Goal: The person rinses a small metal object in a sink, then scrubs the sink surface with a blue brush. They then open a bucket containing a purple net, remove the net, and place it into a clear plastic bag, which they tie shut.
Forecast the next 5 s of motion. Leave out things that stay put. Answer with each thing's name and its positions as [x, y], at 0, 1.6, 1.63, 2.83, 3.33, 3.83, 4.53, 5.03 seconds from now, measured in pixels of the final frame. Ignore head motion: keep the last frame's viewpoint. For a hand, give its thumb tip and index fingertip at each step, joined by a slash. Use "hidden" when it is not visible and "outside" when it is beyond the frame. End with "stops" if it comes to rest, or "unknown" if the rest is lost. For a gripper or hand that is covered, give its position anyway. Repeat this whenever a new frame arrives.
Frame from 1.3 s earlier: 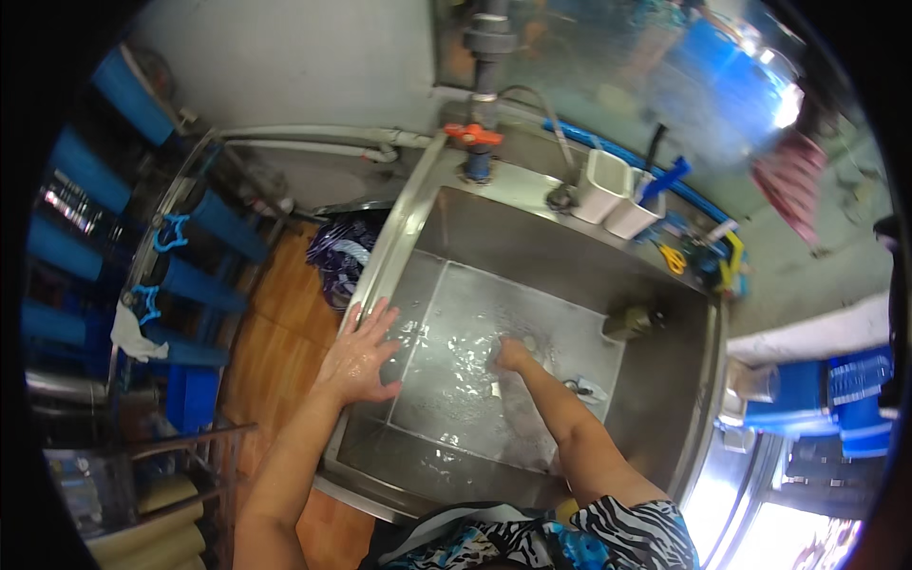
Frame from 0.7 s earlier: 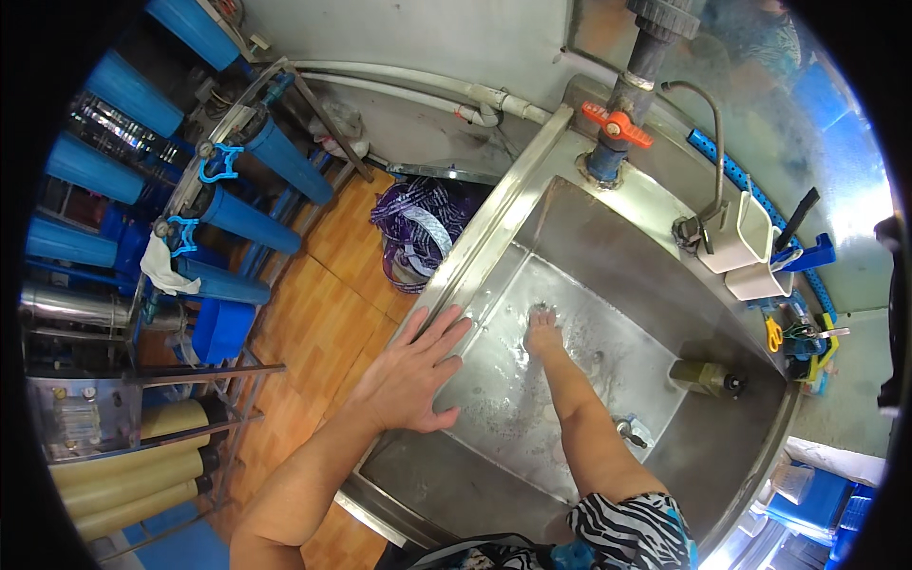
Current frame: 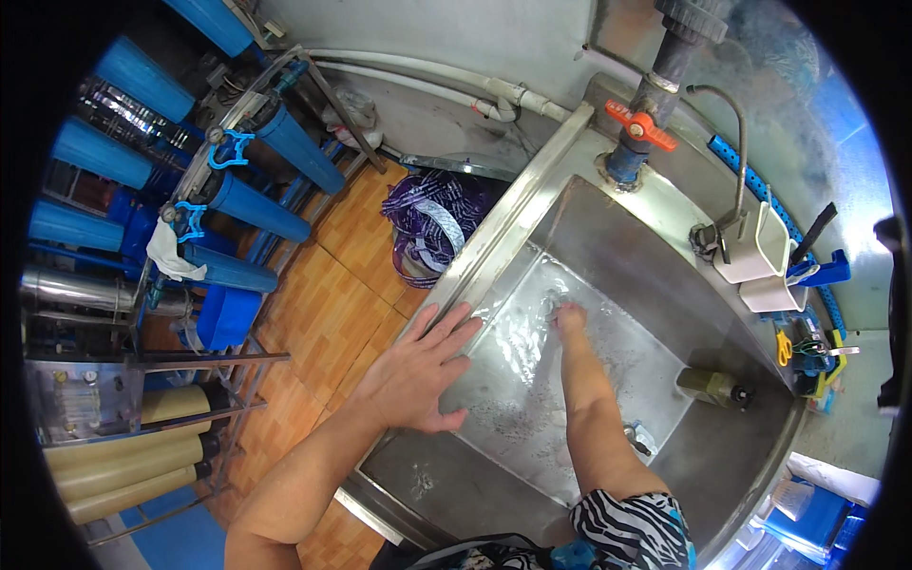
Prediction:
round metal sink strainer: [557, 309] [608, 461] [608, 459] [611, 449] [609, 450] [604, 435] [592, 428] [611, 428]
left hand: [461, 411]/[459, 371] [578, 477]/[602, 469] [579, 477]/[604, 470] [586, 469]/[608, 456] [588, 470]/[609, 462] [593, 456]/[596, 447] [587, 433]/[588, 429] [563, 407]/[573, 397]
right hand: [554, 309]/[558, 304] [617, 478]/[627, 471] [618, 478]/[628, 471] [619, 455]/[628, 448] [621, 458]/[630, 452] [609, 453]/[620, 448] [592, 461]/[601, 459] [620, 452]/[628, 445]

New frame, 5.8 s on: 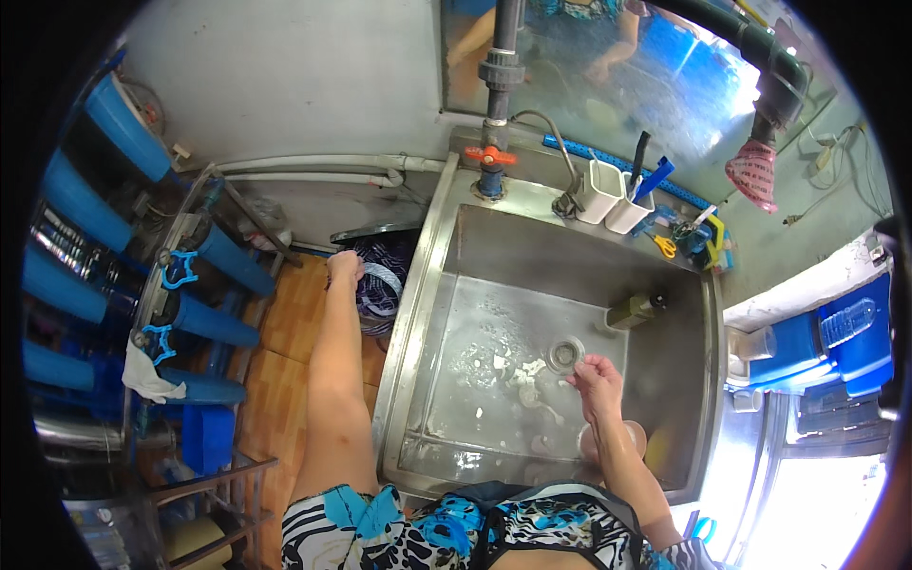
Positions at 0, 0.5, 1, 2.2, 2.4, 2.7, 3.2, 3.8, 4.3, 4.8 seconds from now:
round metal sink strainer: [566, 355] [553, 344] [580, 334] [602, 335] [603, 334] [611, 343] [593, 344] [575, 369] [527, 393] [473, 358]
left hand: [357, 255]/[358, 255] [365, 227]/[346, 213] [481, 187]/[492, 168] [539, 243]/[534, 242] [480, 172]/[488, 191] [457, 142]/[453, 160] [481, 142]/[465, 149] [485, 160]/[451, 158] [511, 387]/[514, 379] [464, 369]/[460, 369]
right hand: [579, 365]/[585, 359] [569, 355]/[572, 349] [591, 342]/[592, 336] [608, 338]/[610, 331] [606, 342]/[610, 337] [613, 353]/[616, 348] [596, 355]/[599, 353] [578, 377]/[581, 372] [532, 394]/[533, 387] [541, 437]/[544, 434]

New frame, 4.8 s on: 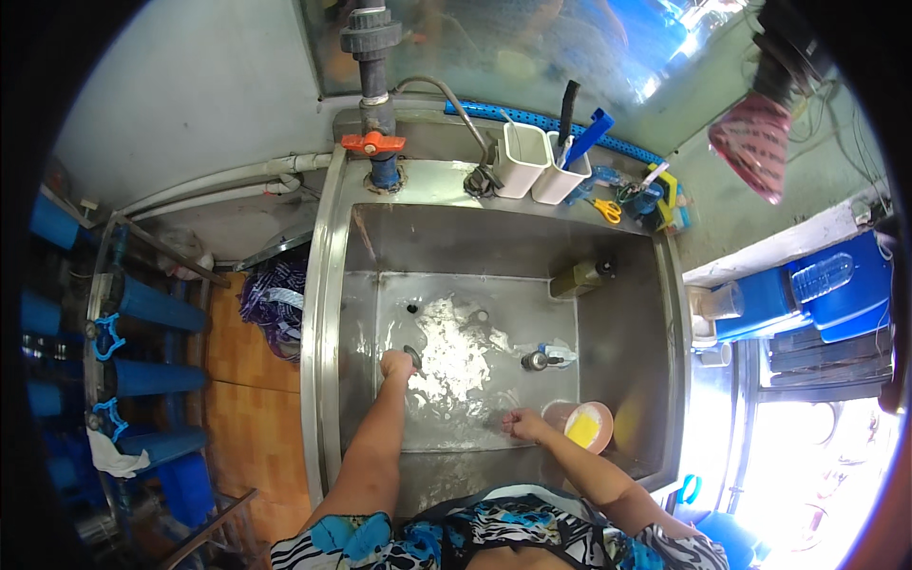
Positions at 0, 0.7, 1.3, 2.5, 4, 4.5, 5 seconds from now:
round metal sink strainer: [412, 358] [404, 318] [407, 311] stops
blue scrub brush with white handle: [559, 353] [559, 353] [559, 353] [559, 353] [449, 321] [457, 289] [536, 341]
left hand: [406, 367]/[402, 369] [407, 356]/[400, 336] [416, 343]/[403, 322] [477, 344]/[463, 329] [330, 348]/[311, 285] [336, 351]/[313, 285] [338, 350]/[314, 283]
right hand: [499, 429]/[502, 425] [504, 433]/[508, 425] [515, 435]/[519, 427] [546, 416]/[547, 411] [462, 308]/[467, 306] [461, 287]/[462, 288] [530, 324]/[532, 333]

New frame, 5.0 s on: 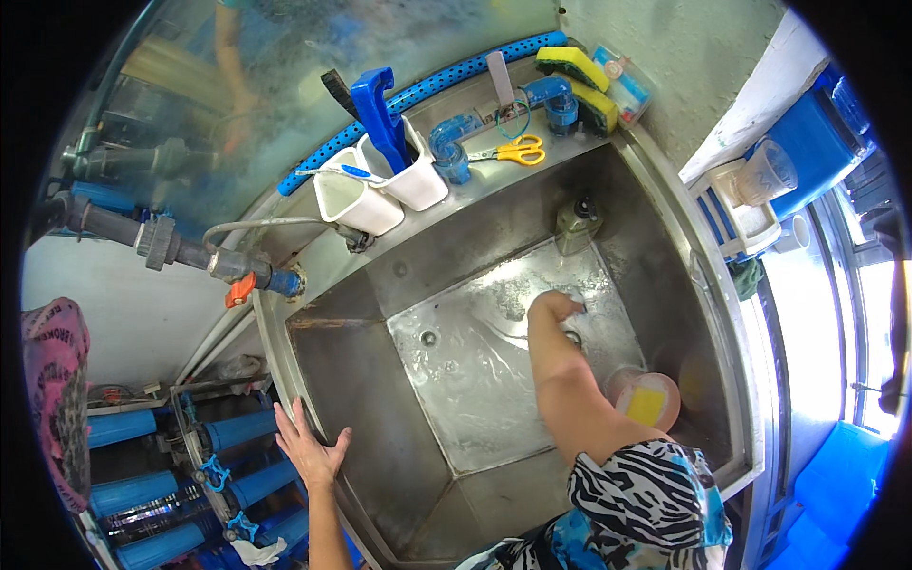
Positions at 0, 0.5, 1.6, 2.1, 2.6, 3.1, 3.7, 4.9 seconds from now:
blue scrub brush with white handle: [576, 305] [546, 369] [437, 421] [467, 365] [540, 383] [531, 390] [451, 379] [454, 423]
right hand: [561, 291]/[569, 298] [526, 375]/[537, 373] [457, 424]/[451, 421] [475, 372]/[482, 355] [546, 350]/[523, 360] [542, 381]/[538, 364] [473, 361]/[472, 348] [480, 400]/[474, 397]

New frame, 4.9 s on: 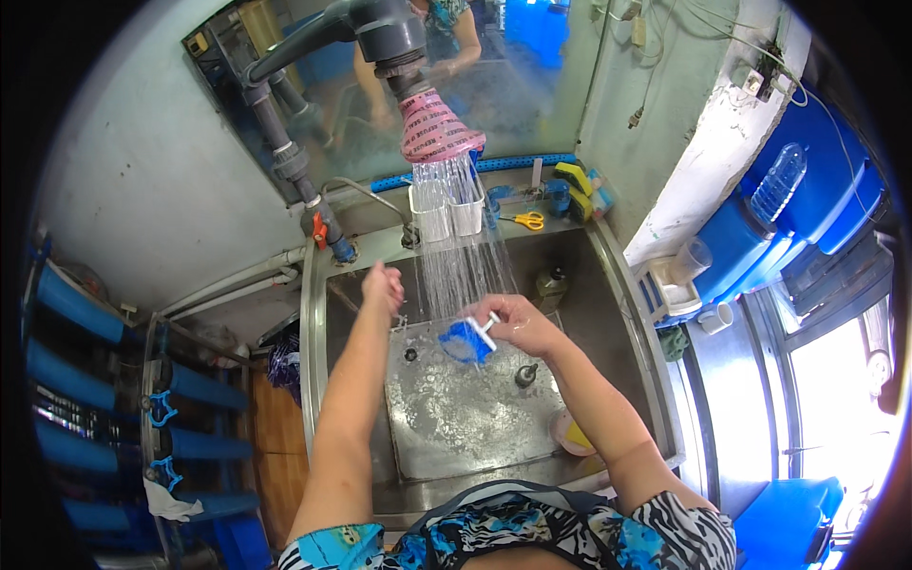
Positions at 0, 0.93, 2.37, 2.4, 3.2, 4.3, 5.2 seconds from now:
blue scrub brush with white handle: [467, 339] [561, 331] [423, 185] stops
left hand: [375, 259]/[391, 273] [335, 234]/[310, 244] [353, 349]/[321, 297] [353, 348]/[320, 297] [341, 328]/[321, 301] stops
right hand: [485, 333]/[483, 327] [569, 345]/[574, 338] [430, 239]/[424, 222] [433, 267]/[426, 252] [432, 374]/[435, 347] [413, 375]/[405, 362] [429, 362]/[429, 359]

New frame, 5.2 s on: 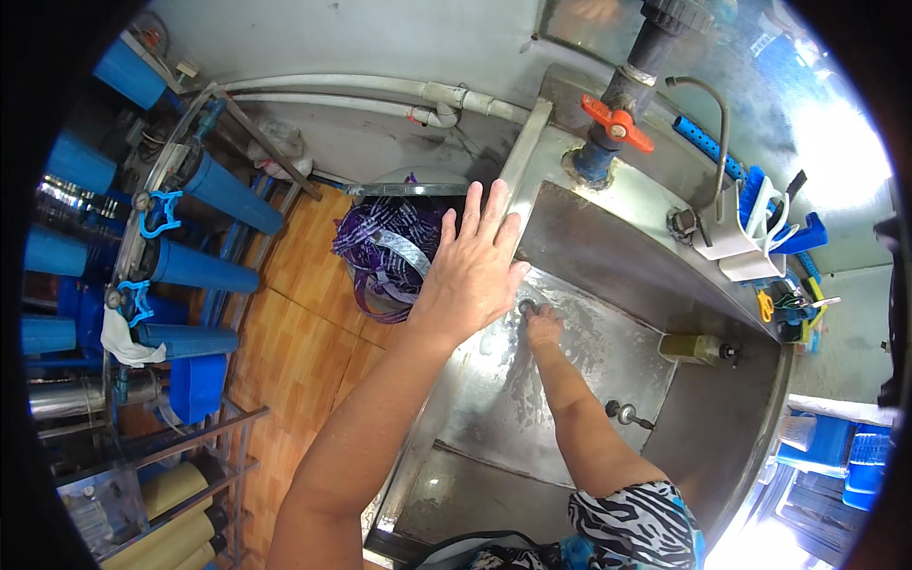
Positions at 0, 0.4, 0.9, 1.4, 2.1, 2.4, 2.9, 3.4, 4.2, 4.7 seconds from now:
right hand: [531, 319]/[530, 314] [530, 316]/[525, 313] [531, 308]/[535, 307] [534, 318]/[531, 313] [524, 312]/[525, 312] [513, 342]/[513, 339] [517, 370]/[510, 356] [517, 362]/[515, 357] [537, 365]/[543, 357] [532, 403]/[540, 393]

